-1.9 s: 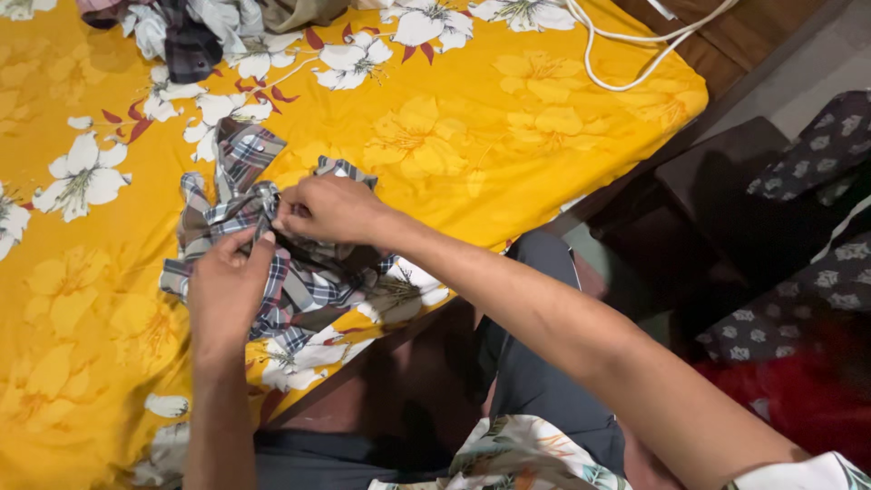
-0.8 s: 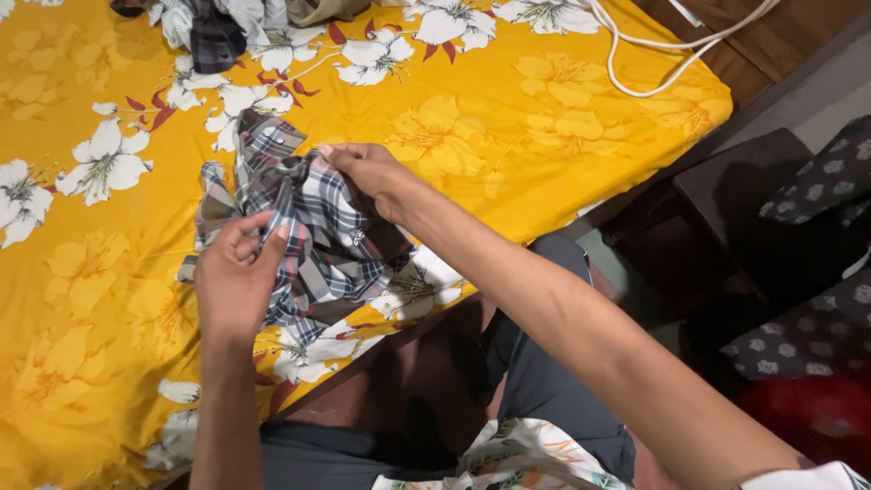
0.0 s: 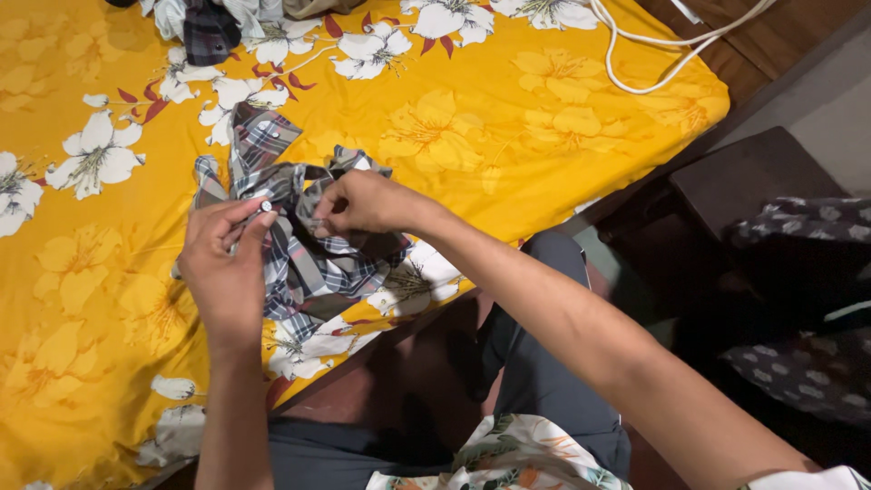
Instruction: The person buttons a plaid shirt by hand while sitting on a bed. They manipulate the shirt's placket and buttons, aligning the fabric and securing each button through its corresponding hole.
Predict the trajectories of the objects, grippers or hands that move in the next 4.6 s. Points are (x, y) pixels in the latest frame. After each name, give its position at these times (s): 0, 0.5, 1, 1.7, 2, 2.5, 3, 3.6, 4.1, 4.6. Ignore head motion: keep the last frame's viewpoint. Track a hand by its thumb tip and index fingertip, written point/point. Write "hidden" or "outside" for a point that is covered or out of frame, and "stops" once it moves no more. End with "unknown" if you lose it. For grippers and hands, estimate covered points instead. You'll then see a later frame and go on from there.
left hand: (268, 216)/(258, 203) (287, 215)/(277, 202) (287, 218)/(281, 211) (290, 222)/(291, 216) (302, 224)/(299, 216) (301, 217)/(300, 210) (309, 214)/(312, 209) (317, 213)/(316, 215) (330, 220)/(343, 173) (335, 211)/(332, 178)
right hand: (326, 232)/(324, 221) (310, 189)/(313, 190) (300, 207)/(297, 194) (308, 221)/(301, 200) (320, 223)/(322, 207) (321, 216)/(316, 198) (330, 219)/(326, 197) (339, 225)/(336, 200) (345, 223)/(345, 196) (346, 208)/(345, 191)

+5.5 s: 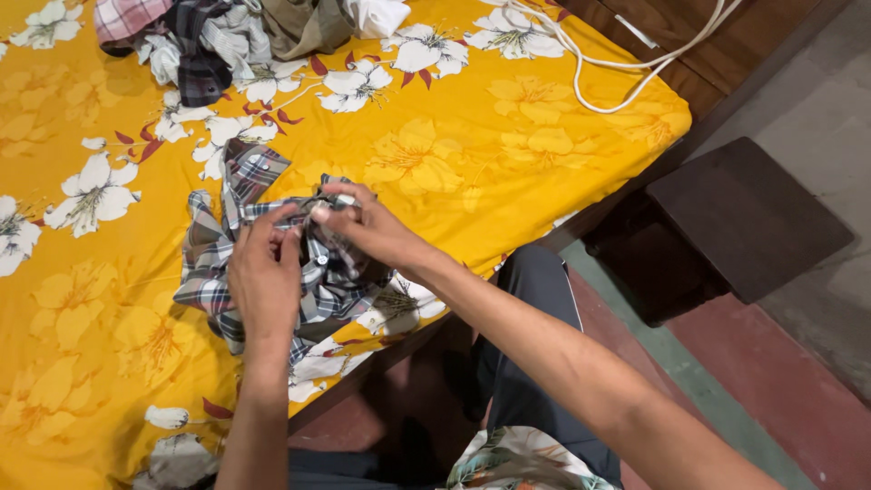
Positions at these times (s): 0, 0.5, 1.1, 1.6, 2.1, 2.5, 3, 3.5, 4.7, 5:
left hand: (294, 235)/(289, 210) (308, 229)/(294, 202) (315, 231)/(295, 219) (304, 222)/(292, 222) (303, 228)/(295, 222) (314, 229)/(301, 216) (317, 229)/(305, 214) (312, 226)/(307, 215) (309, 225)/(298, 215) (299, 214)/(291, 204)
right hand: (321, 216)/(325, 189) (323, 227)/(309, 194) (324, 216)/(320, 205) (329, 229)/(305, 206) (318, 225)/(319, 214) (321, 217)/(328, 214) (326, 225)/(333, 215) (323, 213)/(323, 213) (320, 214)/(317, 217) (314, 217)/(312, 221)

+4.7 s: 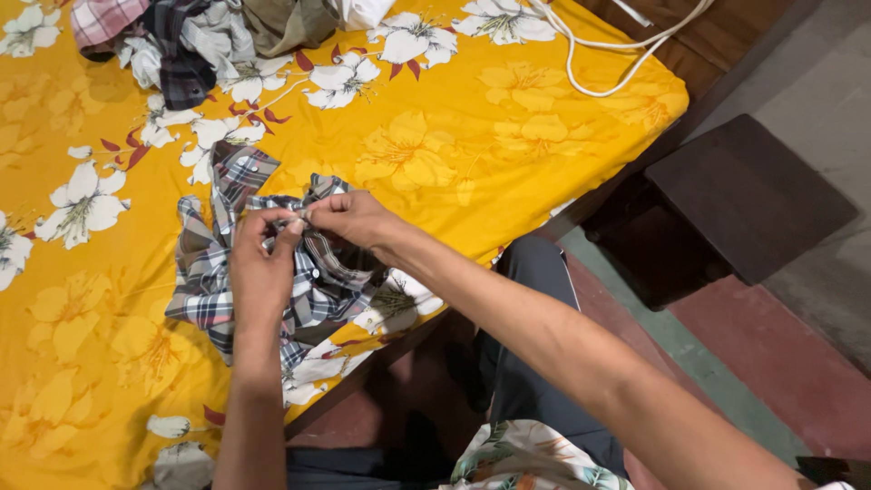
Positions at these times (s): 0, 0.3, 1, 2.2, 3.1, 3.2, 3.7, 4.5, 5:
gray plaid shirt: (272, 256) (274, 251) (270, 257) (297, 253) (285, 253) (275, 257) (274, 259) (266, 261) (258, 260)
left hand: (297, 228)/(286, 219) (286, 218)/(277, 208) (283, 212)/(277, 203) (186, 215)/(173, 202) (228, 191)/(229, 191) (267, 188)/(268, 183) (293, 210)/(282, 197) (285, 215)/(270, 195) (289, 212)/(281, 209)
right hand: (309, 215)/(306, 219) (302, 220)/(301, 223) (306, 209)/(297, 210) (380, 192)/(379, 170) (326, 150)/(323, 154) (292, 182)/(284, 163) (311, 190)/(308, 160) (310, 210)/(307, 201) (308, 207)/(310, 194)

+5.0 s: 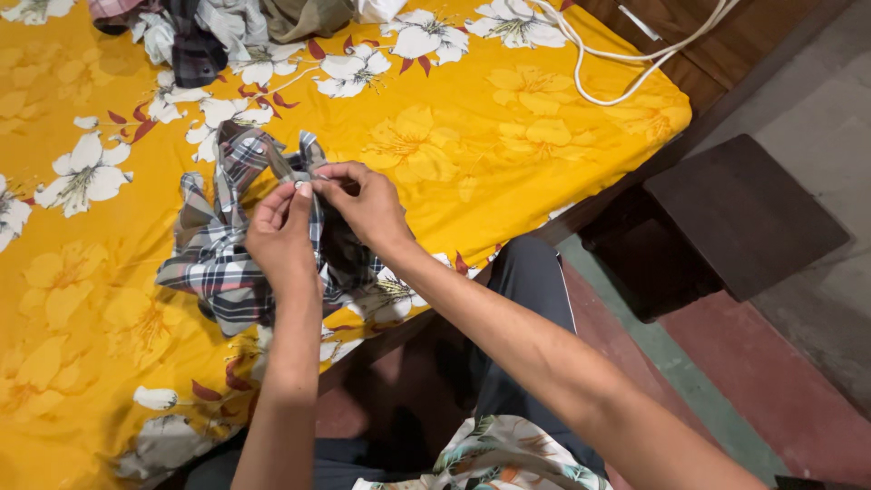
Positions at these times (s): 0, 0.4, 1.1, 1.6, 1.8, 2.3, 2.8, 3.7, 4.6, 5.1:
gray plaid shirt: (269, 234) (278, 232) (286, 228) (294, 229) (303, 238) (302, 236) (307, 232) (303, 238) (311, 239) (296, 223)
left hand: (303, 190)/(295, 187) (303, 192)/(295, 187) (325, 193)/(318, 186) (324, 194)/(313, 186) (336, 205)/(331, 196) (335, 196)/(331, 187) (328, 199)/(327, 173) (348, 190)/(340, 164) (366, 211)/(336, 195) (269, 181)/(249, 172)
right hand: (322, 186)/(324, 175) (315, 185)/(306, 167) (336, 182)/(332, 183) (334, 195)/(327, 182) (335, 192)/(331, 179) (335, 194)/(336, 180) (349, 192)/(354, 174) (356, 183)/(355, 166) (369, 174)/(363, 170) (371, 222)/(375, 223)

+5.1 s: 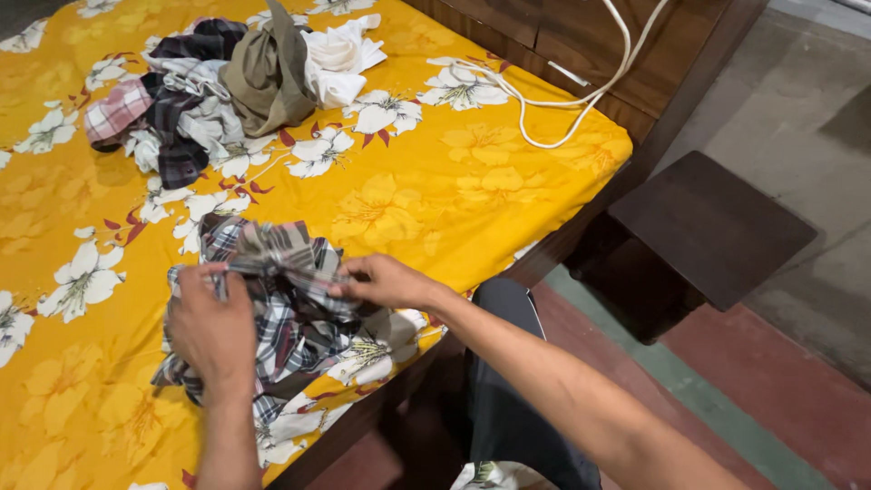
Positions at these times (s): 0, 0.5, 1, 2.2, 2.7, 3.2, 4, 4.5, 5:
gray plaid shirt: (261, 306) (272, 310) (262, 309) (273, 322) stops
left hand: (232, 273)/(214, 268) (291, 298)/(283, 279) (229, 234)/(212, 234) (306, 275)/(298, 266) (315, 278)/(307, 274) (314, 277)/(307, 274) (325, 283)/(318, 286) (324, 280)/(309, 275) (318, 278)/(310, 276)
right hand: (331, 294)/(338, 295) (353, 222)/(348, 237) (303, 257)/(295, 257) (326, 268)/(321, 261) (324, 269)/(318, 261) (327, 269)/(323, 261) (332, 274)/(327, 264) stops

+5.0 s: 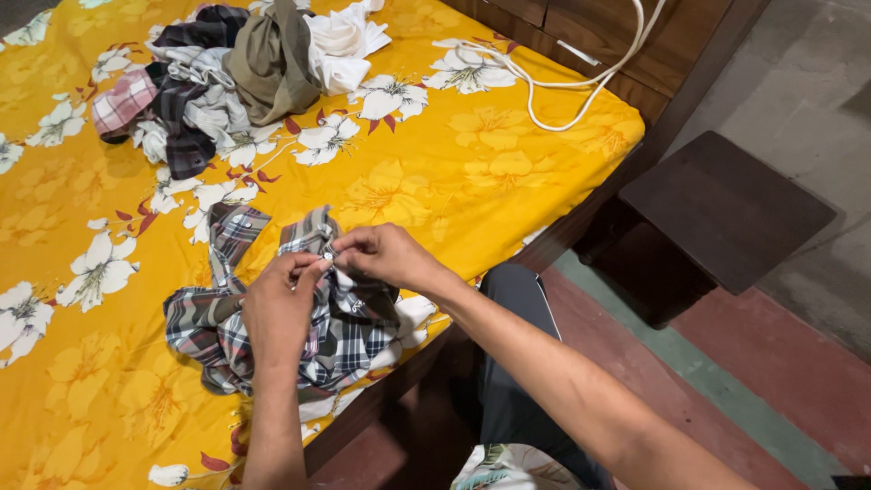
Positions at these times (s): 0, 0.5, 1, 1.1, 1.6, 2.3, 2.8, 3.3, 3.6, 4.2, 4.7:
left hand: (323, 264)/(315, 262) (328, 259)/(316, 256) (334, 259)/(316, 257) (337, 263)/(317, 257) (337, 281)/(331, 247) (333, 270)/(328, 256) (325, 256)/(316, 244) (325, 256)/(308, 259) (323, 250)/(306, 241) (324, 259)/(319, 249) (331, 277)/(312, 269)
right hand: (341, 259)/(335, 250) (341, 251)/(338, 250) (343, 253)/(341, 245) (343, 251)/(341, 246) (353, 261)/(344, 257) (347, 257)/(339, 251) (340, 257)/(336, 251) (337, 249)/(339, 246) (336, 254)/(340, 247) (334, 262)/(325, 245) (335, 241)/(341, 228)

